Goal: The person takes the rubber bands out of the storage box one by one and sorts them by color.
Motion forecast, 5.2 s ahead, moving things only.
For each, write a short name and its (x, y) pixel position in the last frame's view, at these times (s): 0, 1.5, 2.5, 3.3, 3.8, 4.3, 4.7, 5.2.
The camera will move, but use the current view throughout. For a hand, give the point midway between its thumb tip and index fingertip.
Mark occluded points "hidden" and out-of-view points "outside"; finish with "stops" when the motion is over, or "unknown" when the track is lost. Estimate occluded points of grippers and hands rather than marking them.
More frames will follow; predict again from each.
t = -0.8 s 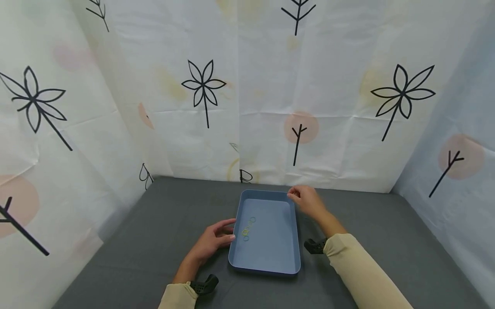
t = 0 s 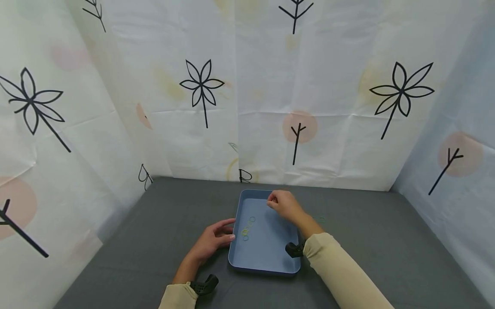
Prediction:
green rubber band: (252, 219) (252, 219) (253, 219) (256, 215) (262, 211) (274, 204) (282, 204) hidden
right hand: (267, 204) (254, 217) (257, 219) (256, 214) (262, 208) (275, 201) (284, 201) (296, 205)

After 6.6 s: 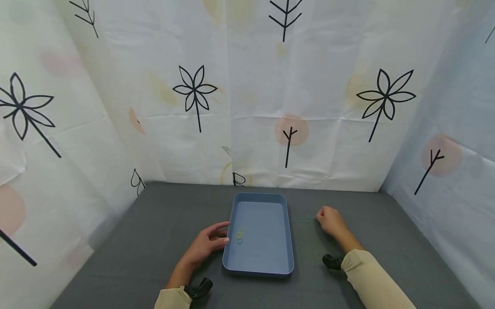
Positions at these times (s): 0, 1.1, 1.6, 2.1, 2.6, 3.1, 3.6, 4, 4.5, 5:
right hand: (321, 219) (328, 223) (326, 222) (321, 216) (307, 216) (295, 214) (281, 214) (270, 216) (257, 225) (248, 232)

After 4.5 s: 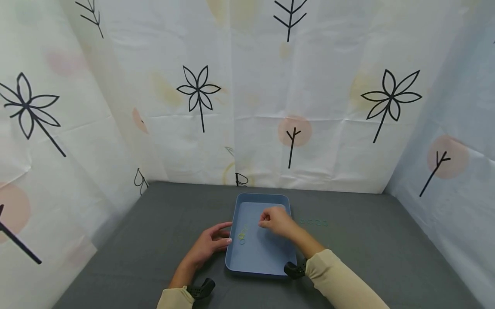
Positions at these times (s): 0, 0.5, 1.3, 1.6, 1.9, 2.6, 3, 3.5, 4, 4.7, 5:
green rubber band: (242, 241) (242, 241) (242, 241) (242, 241) (243, 241) (245, 239) (248, 234) (259, 228) (270, 219) hidden hidden
right hand: (260, 226) (251, 233) (245, 238) (244, 239) (245, 239) (246, 237) (249, 232) (259, 225) (270, 217) (289, 213) (299, 214)

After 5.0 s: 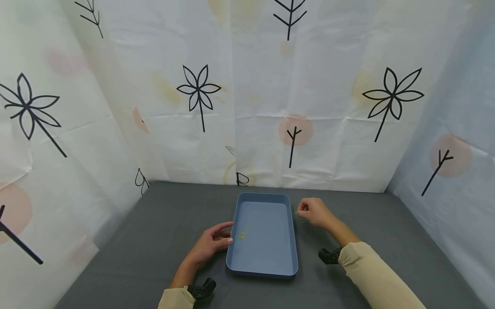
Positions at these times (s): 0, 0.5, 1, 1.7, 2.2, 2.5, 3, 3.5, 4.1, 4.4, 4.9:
right hand: (299, 214) (312, 219) (323, 222) (339, 226) (340, 224) (340, 224) (340, 224) (340, 223) (339, 221) (325, 215) (307, 212)

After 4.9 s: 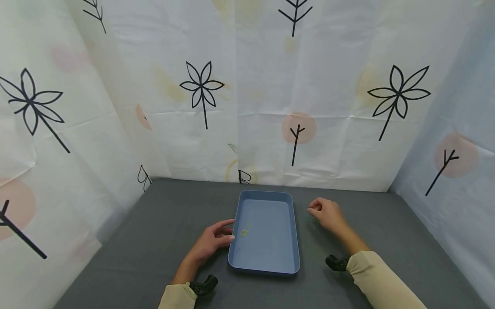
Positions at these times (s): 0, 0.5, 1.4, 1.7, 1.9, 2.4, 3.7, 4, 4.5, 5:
right hand: (310, 211) (295, 208) (267, 210) (259, 215) (256, 217) (253, 219) (252, 225) stops

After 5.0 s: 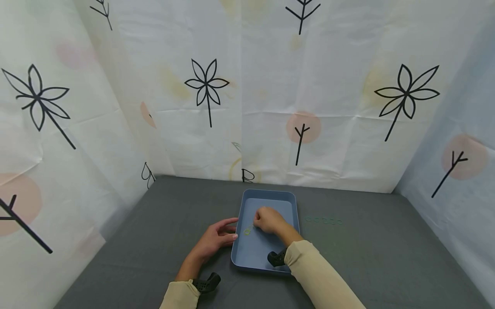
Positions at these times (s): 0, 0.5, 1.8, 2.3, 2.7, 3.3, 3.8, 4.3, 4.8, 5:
yellow rubber band: (254, 225) (257, 225) (287, 211) (299, 213) (304, 219) (310, 225) stops
right hand: (256, 225) (256, 223) (287, 208) (302, 211) (306, 217) (312, 223) (312, 226) (312, 226) (312, 222) (312, 218)

